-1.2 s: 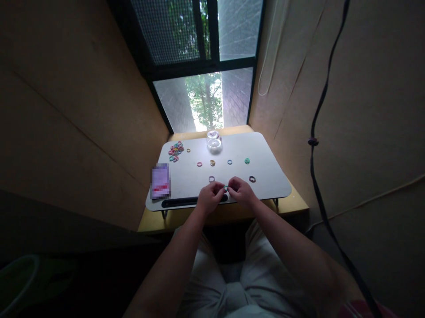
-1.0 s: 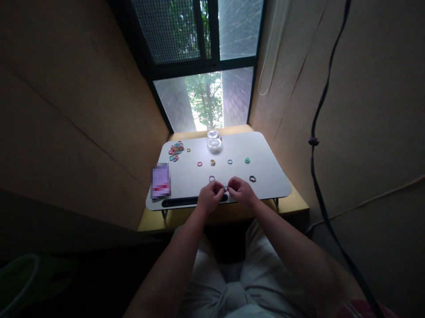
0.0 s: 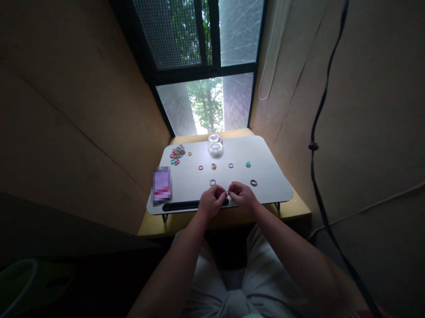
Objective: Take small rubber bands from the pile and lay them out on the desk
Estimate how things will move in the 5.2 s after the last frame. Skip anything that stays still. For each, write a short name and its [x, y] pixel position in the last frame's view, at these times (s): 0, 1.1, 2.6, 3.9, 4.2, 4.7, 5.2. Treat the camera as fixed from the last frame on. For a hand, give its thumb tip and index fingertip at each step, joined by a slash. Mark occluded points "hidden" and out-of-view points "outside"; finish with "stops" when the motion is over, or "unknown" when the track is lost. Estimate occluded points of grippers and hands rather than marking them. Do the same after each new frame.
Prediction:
green rubber band: [228, 192] [250, 163] hidden hidden hidden hidden hidden
green rubber band: hidden hidden hidden hidden [174, 162] [171, 158] [215, 184]
left hand: [225, 193]/[224, 194] [227, 193]/[225, 194] [227, 193]/[224, 194] [176, 165]/[175, 163] [172, 165]/[172, 163] [173, 160]/[172, 159] [213, 185]/[214, 186]
right hand: [229, 193]/[230, 194] [252, 162]/[252, 162] [245, 169]/[244, 158] [261, 169]/[259, 162] [262, 170]/[259, 163] [261, 170]/[259, 163] [257, 172]/[253, 169]

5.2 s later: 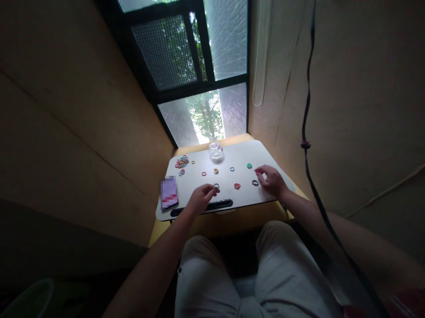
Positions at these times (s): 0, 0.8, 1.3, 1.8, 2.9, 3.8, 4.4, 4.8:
green rubber band: [218, 189] [230, 195] [229, 193] [229, 193] stops
left hand: [217, 190]/[218, 191] [230, 196]/[232, 197] [227, 197]/[231, 194] [228, 197]/[230, 193] [226, 195]/[228, 198] stops
right hand: [257, 174]/[254, 172] [230, 195]/[234, 197] [231, 195]/[234, 198] [231, 195]/[235, 198] stops

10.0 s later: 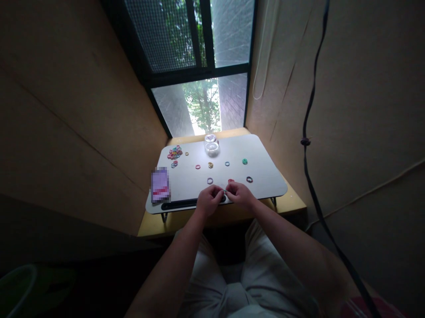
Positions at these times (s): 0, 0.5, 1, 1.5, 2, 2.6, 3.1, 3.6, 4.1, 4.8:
right hand: [226, 194]/[228, 195] [227, 194]/[228, 195] [228, 192]/[230, 193] [229, 189]/[231, 190] [228, 189]/[230, 190] [226, 195]/[229, 195] [225, 196]/[227, 196] [226, 190]/[228, 192] [226, 192]/[228, 194] [228, 185]/[231, 188]

